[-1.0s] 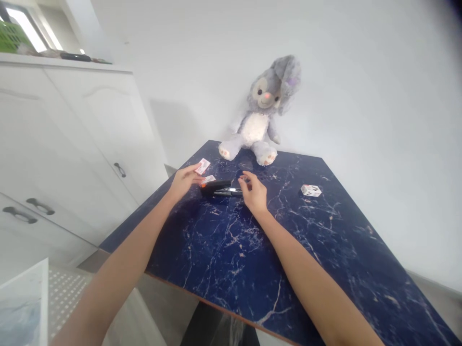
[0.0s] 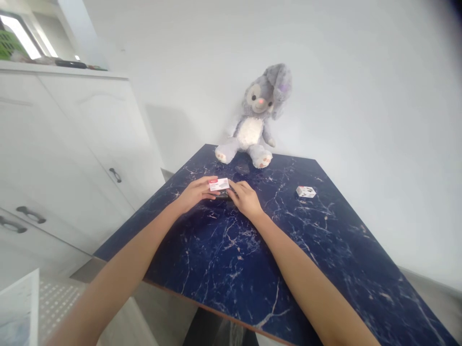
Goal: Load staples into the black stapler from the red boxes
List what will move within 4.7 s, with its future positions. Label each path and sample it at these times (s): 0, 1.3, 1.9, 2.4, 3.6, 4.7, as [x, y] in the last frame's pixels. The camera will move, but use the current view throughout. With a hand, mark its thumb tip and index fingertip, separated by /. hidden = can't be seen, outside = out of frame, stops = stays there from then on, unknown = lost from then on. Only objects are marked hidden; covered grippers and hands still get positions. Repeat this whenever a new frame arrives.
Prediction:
left hand: [213, 185]/[219, 179] [217, 189]/[217, 186] [214, 186]/[216, 175] [217, 193]/[218, 182] stops
right hand: [230, 192]/[226, 180] [232, 178]/[235, 177] [230, 180]/[228, 183] [236, 177]/[236, 186] [236, 186]/[233, 179] [231, 184]/[229, 183]

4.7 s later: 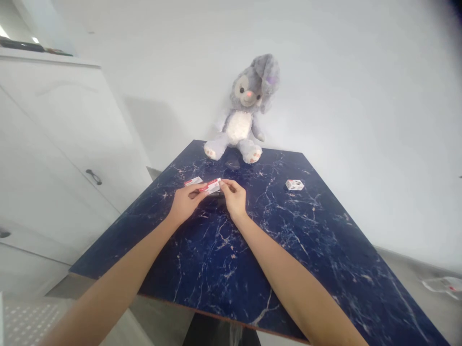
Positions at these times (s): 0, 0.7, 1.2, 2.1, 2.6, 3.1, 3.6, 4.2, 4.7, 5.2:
black stapler: [217, 198] [217, 198] [208, 193] [205, 190] [207, 189] [208, 190] [210, 190] [210, 190] [210, 190] [207, 188]
red and white staple box: [212, 186] [181, 182] hidden hidden hidden hidden [196, 177] [218, 199] [220, 198] [244, 231]
red and white staple box: hidden hidden hidden hidden hidden hidden hidden [188, 190] [230, 234] [230, 234]
red and white staple box: [193, 182] [193, 182] [193, 182] [193, 182] [193, 182] [193, 182] hidden hidden [195, 186] [206, 185]
left hand: [208, 192]/[206, 186] [176, 181]/[176, 177] [197, 200]/[194, 187] [200, 198]/[195, 193] [203, 198]/[198, 193] [191, 191]/[195, 181] [193, 186]/[192, 178] [185, 196]/[184, 181] [196, 187]/[198, 184] [202, 196]/[201, 189]
right hand: [222, 182]/[220, 181] [238, 184]/[239, 177] [236, 191]/[238, 183] [214, 204]/[216, 198] [212, 206]/[210, 201] [221, 197]/[218, 192] [230, 192]/[229, 186] [230, 195]/[230, 186] [233, 193]/[233, 185] [262, 186]/[262, 177]

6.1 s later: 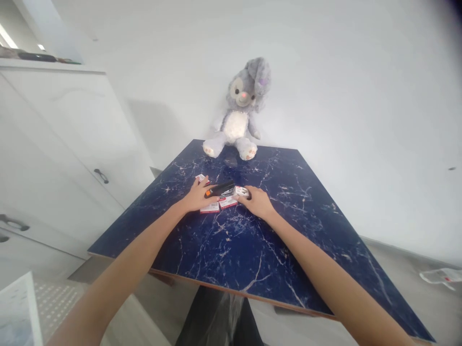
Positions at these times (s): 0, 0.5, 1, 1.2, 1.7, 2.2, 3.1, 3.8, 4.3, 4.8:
black stapler: [220, 191] [238, 196] [237, 200] [234, 197] [240, 198] [244, 201] [245, 202] [244, 193] stops
red and white staple box: [201, 179] [227, 185] stops
white box with stapler picture: [241, 192] [262, 202] [255, 211] [252, 214] [258, 230] stops
left hand: [218, 198]/[216, 184] [237, 210]/[235, 202] [233, 208]/[236, 198] [227, 202]/[231, 194] [227, 199]/[228, 194] [231, 200]/[232, 197] [230, 202]/[233, 197] [234, 200]/[230, 185] [231, 200]/[225, 191] [230, 203]/[226, 193]
right hand: [238, 195]/[243, 190] [264, 209]/[262, 201] [254, 215]/[249, 206] [249, 219]/[243, 210] [253, 207]/[251, 195] [264, 205]/[257, 201] [256, 209]/[259, 210] [256, 201]/[257, 200] stops

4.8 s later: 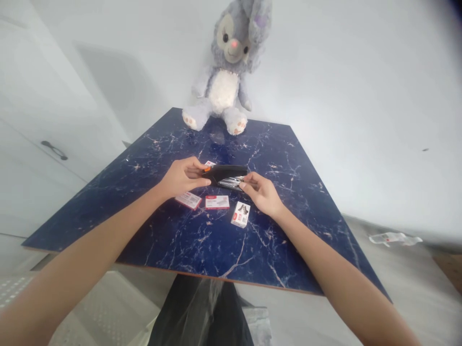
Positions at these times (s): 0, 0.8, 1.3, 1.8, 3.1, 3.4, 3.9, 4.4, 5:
red and white staple box: [217, 202] [217, 202] [217, 202] [217, 202] [230, 191] [222, 185] [218, 197] [218, 200] [220, 196]
left hand: [211, 184]/[207, 173] [210, 178]/[212, 177] [210, 178]/[210, 177] [205, 171]/[206, 169] [224, 199]/[235, 183] [223, 198]/[229, 180] [216, 199]/[226, 188] [221, 207]/[228, 191] [222, 200]/[231, 193]
right hand: [241, 184]/[243, 183] [238, 189]/[242, 189] [246, 189]/[246, 188] [253, 187]/[250, 179] [233, 203]/[236, 175] [229, 206]/[227, 187] [234, 198]/[232, 190] [236, 205]/[239, 198] [229, 201]/[230, 192]

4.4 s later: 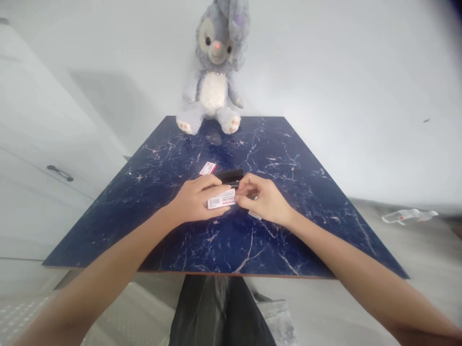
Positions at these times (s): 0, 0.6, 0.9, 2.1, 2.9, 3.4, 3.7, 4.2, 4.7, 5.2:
red and white staple box: [222, 199] [223, 195] [223, 200] [220, 207] [220, 191] [221, 197] [224, 193] [219, 185] stops
left hand: [224, 205]/[230, 189] [225, 198]/[233, 190] [227, 200]/[233, 195] [223, 212]/[232, 192] [220, 196]/[227, 179] [224, 204]/[232, 186] [222, 196]/[231, 180] [221, 193]/[221, 160] [214, 181]/[215, 166] [212, 176]/[215, 167]
right hand: [239, 201]/[241, 194] [232, 198]/[231, 190] [232, 198]/[230, 191] [238, 200]/[231, 200] [246, 200]/[229, 191] [242, 205]/[239, 201] [238, 201]/[238, 195] [233, 203]/[227, 191] [231, 203]/[236, 200] [231, 199]/[232, 196]

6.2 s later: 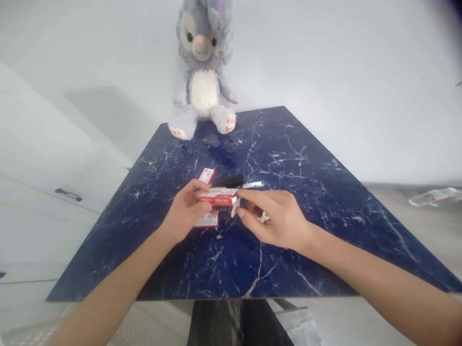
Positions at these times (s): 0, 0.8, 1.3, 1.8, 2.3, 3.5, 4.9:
red and white staple box: [217, 197] [218, 199] [217, 199] [224, 204] [224, 203] [224, 191] [229, 204]
left hand: [211, 206]/[207, 194] [212, 210]/[212, 191] [213, 212]/[206, 198] [218, 217]/[216, 208] [225, 220]/[220, 199] [219, 205]/[219, 190] [222, 212]/[227, 201]
right hand: [243, 213]/[234, 197] [239, 223]/[226, 209] [245, 190]/[229, 185] [243, 190]/[231, 186] [232, 208]/[225, 207] [262, 170]/[259, 168] [256, 183]/[252, 185]

